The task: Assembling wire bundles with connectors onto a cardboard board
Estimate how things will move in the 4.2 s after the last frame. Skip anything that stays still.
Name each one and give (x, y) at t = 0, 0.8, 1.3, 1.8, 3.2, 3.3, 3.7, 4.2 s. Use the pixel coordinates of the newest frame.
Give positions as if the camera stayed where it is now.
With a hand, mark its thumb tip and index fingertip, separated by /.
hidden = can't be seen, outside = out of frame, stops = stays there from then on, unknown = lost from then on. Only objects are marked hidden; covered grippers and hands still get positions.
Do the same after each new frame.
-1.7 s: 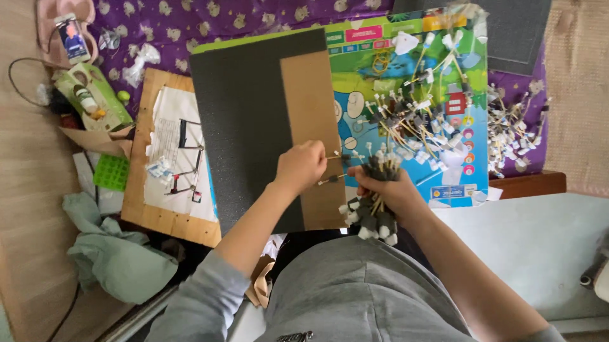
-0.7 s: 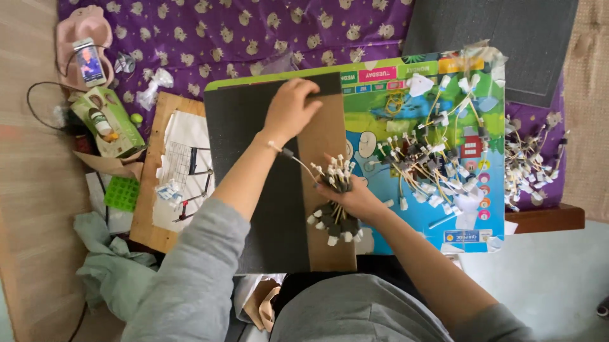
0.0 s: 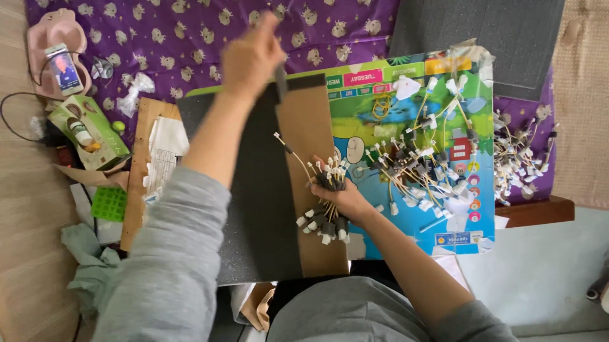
bundle of yellow wires with white connectors: (329, 200) (370, 249) (386, 271) (391, 295) (402, 308) (399, 321) (403, 310) (412, 300)
yellow wire with white connectors: (297, 158) (366, 179) (316, 209) (323, 218) (293, 273) (290, 293) (307, 284) (316, 232)
dark gray foam strip: (281, 81) (289, 203) (327, 267) (354, 294) (326, 255) (325, 259) (350, 312) (358, 283)
left hand: (273, 40)/(282, 27) (317, 207)/(312, 176) (329, 273)/(323, 280) (366, 304)/(353, 313) (299, 243)/(316, 229) (304, 238)/(320, 223) (358, 300)/(363, 284) (343, 316)/(346, 317)
right hand: (313, 187)/(316, 158) (362, 226)/(343, 226) (366, 249)/(349, 237) (366, 260)/(356, 250) (370, 281)/(364, 262) (363, 307)/(360, 283) (361, 298)/(368, 290) (379, 264)/(381, 265)

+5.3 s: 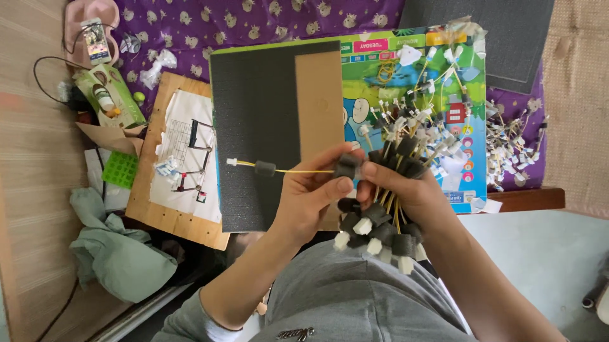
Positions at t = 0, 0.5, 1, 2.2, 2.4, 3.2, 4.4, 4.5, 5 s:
bundle of yellow wires with white connectors: (390, 195) (392, 189) (391, 201) (365, 158) (338, 136) (341, 134) (394, 168) (396, 171) (399, 197)
yellow wire with white connectors: (297, 171) (337, 154) hidden hidden hidden hidden hidden hidden hidden
yellow wire with white connectors: hidden hidden hidden (316, 153) (299, 125) (300, 124) (322, 146) (321, 144) (318, 135)
dark gray foam strip: (347, 167) (315, 173) hidden hidden hidden hidden hidden hidden hidden
dark gray foam strip: hidden hidden hidden hidden (330, 51) hidden (292, 119) (256, 110) (342, 161)
left hand: (360, 186)/(355, 146) (345, 174)/(342, 172) (363, 198)/(358, 182) (316, 116)/(316, 118) (336, 58)/(335, 52) (331, 22)/(340, 13) (300, 110)/(300, 123) (276, 98)/(280, 113) (349, 160)/(347, 170)
right hand: (364, 173)/(363, 180) (364, 167)/(355, 159) (361, 183)/(350, 168) (346, 138)/(343, 140) (322, 117)/(320, 117) (327, 115)/(322, 113) (377, 144)/(364, 136) (380, 147)/(371, 136) (390, 166)/(375, 164)

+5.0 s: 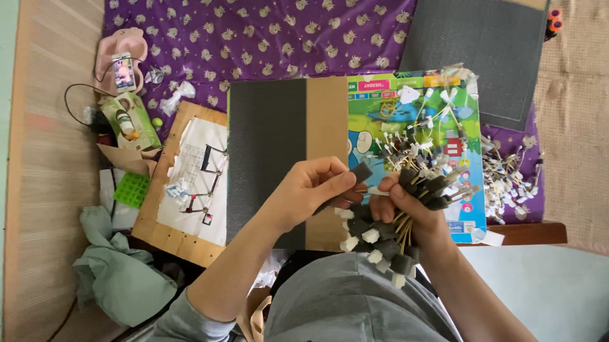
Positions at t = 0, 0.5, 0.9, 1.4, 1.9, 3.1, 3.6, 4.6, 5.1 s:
bundle of yellow wires with white connectors: (402, 217) (396, 211) (397, 208) (399, 210) (392, 209) (415, 226) (406, 224) (416, 213) (408, 210)
yellow wire with white connectors: (328, 158) (326, 148) (345, 147) (346, 145) (340, 136) (318, 220) (319, 203) (342, 160) (349, 142)
dark gray foam strip: (350, 181) (360, 168) (366, 168) (363, 170) (355, 169) (363, 187) (358, 180) (380, 188) (371, 182)
left hand: (357, 179)/(355, 189) (362, 173)/(352, 182) (367, 174)/(351, 190) (366, 172)/(349, 190) (353, 181)/(349, 174) (355, 171)/(363, 142) (353, 164)/(354, 154) (368, 209)/(370, 208) (348, 207)/(359, 207)
right hand: (394, 188)/(380, 185) (373, 188)/(375, 177) (368, 185)/(379, 182) (360, 188)/(378, 187) (363, 185)/(375, 183) (377, 223)/(384, 203) (371, 212)/(384, 195) (393, 184)/(404, 188) (383, 179)/(404, 178)

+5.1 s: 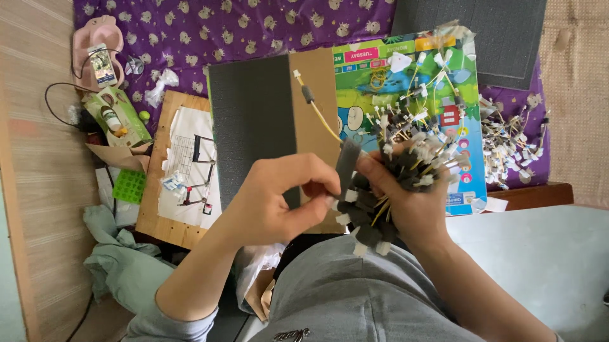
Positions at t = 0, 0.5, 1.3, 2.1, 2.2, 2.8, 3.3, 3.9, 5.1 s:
bundle of yellow wires with white connectors: (392, 192) (389, 204) (389, 204) (379, 195) (380, 195) (353, 216) (354, 215) (342, 208) (378, 145)
yellow wire with white connectors: (325, 123) (310, 133) (290, 183) (354, 172) (354, 165) hidden hidden hidden hidden
left hand: (323, 197)/(333, 196) (338, 170)/(326, 161) (342, 203)/(347, 147) (348, 205)/(349, 205) (346, 198)/(345, 207) (348, 163)/(346, 166) (369, 228)/(379, 160) (341, 145)/(351, 124) (326, 137)/(329, 140)
right hand: (365, 161)/(387, 158) (358, 179)/(360, 184) (359, 180)/(361, 181) (360, 164)/(353, 151) (361, 166)/(352, 156) (329, 198)/(329, 187) (320, 210)/(336, 221) (340, 206)/(337, 219) (376, 142)/(368, 160)

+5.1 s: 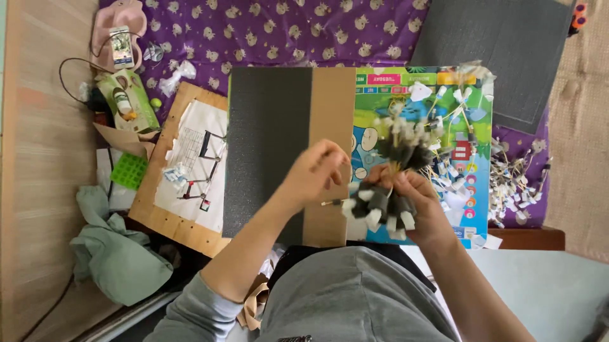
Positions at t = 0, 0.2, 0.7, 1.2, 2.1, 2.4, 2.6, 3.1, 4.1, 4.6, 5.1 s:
bundle of yellow wires with white connectors: (394, 174) (400, 172) (398, 182) (396, 192) (397, 196) (335, 235) (434, 177) (382, 184) (243, 219) (171, 171) (171, 171)
black foam sheet on brown backing: (289, 155) (289, 155) (289, 155) (289, 155) (289, 155) (289, 155) (289, 155) (289, 155) (289, 155) (289, 155) (301, 131)
yellow wire with white connectors: (341, 201) (341, 201) (341, 201) (341, 201) (341, 201) (341, 201) (341, 201) (338, 204) (334, 208) (356, 187) (343, 169)
left hand: (342, 156)/(344, 160) (346, 166)/(347, 171) (393, 219)/(398, 219) (362, 207)/(373, 201) (355, 245)/(356, 248) (381, 192)/(374, 186) (358, 173)/(366, 163) (361, 153)/(316, 104) (224, 209)/(227, 195) (222, 193)/(214, 189) (321, 223)/(311, 192)
right hand: (393, 171)/(381, 186) (403, 168)/(396, 186) (383, 216)/(386, 218) (393, 193)/(404, 213) (398, 198)/(399, 208) (357, 236)/(364, 226) (419, 181)/(431, 199) (376, 192)/(376, 202) (322, 215)/(320, 199) (378, 194)/(378, 188) (349, 195)/(350, 191)

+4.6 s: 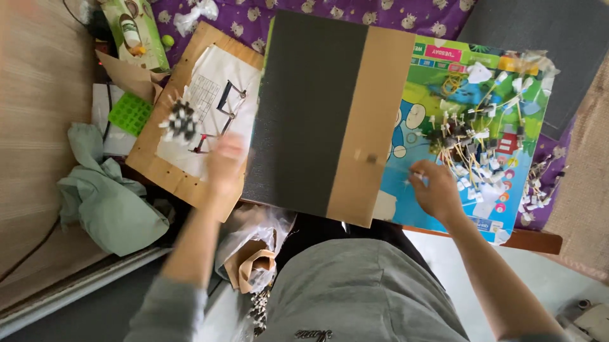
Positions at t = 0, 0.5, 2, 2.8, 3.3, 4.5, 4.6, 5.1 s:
black foam sheet on brown backing: (328, 119) (353, 95) (360, 105) stops
yellow wire with white connectors: (388, 166) (385, 145) (377, 145) (387, 139) (387, 148) (387, 191) (371, 194) (367, 257)
dark gray foam strip: hidden hidden (304, 183) (358, 169) (366, 205) (403, 229) (409, 224) (401, 226)
left hand: (248, 151)/(239, 145) (350, 198)/(344, 164) (285, 189)/(275, 158) (370, 202)/(375, 174) (361, 176)/(368, 184) (421, 225)/(410, 236) (415, 231)/(409, 234) (391, 197)/(408, 188)
right hand: (412, 177)/(413, 171) (386, 173)/(388, 169) (381, 173)/(383, 169) (395, 171)/(393, 175) (412, 182)/(413, 178) (400, 242)/(418, 231) (417, 233)/(429, 227) (438, 247)/(434, 236)

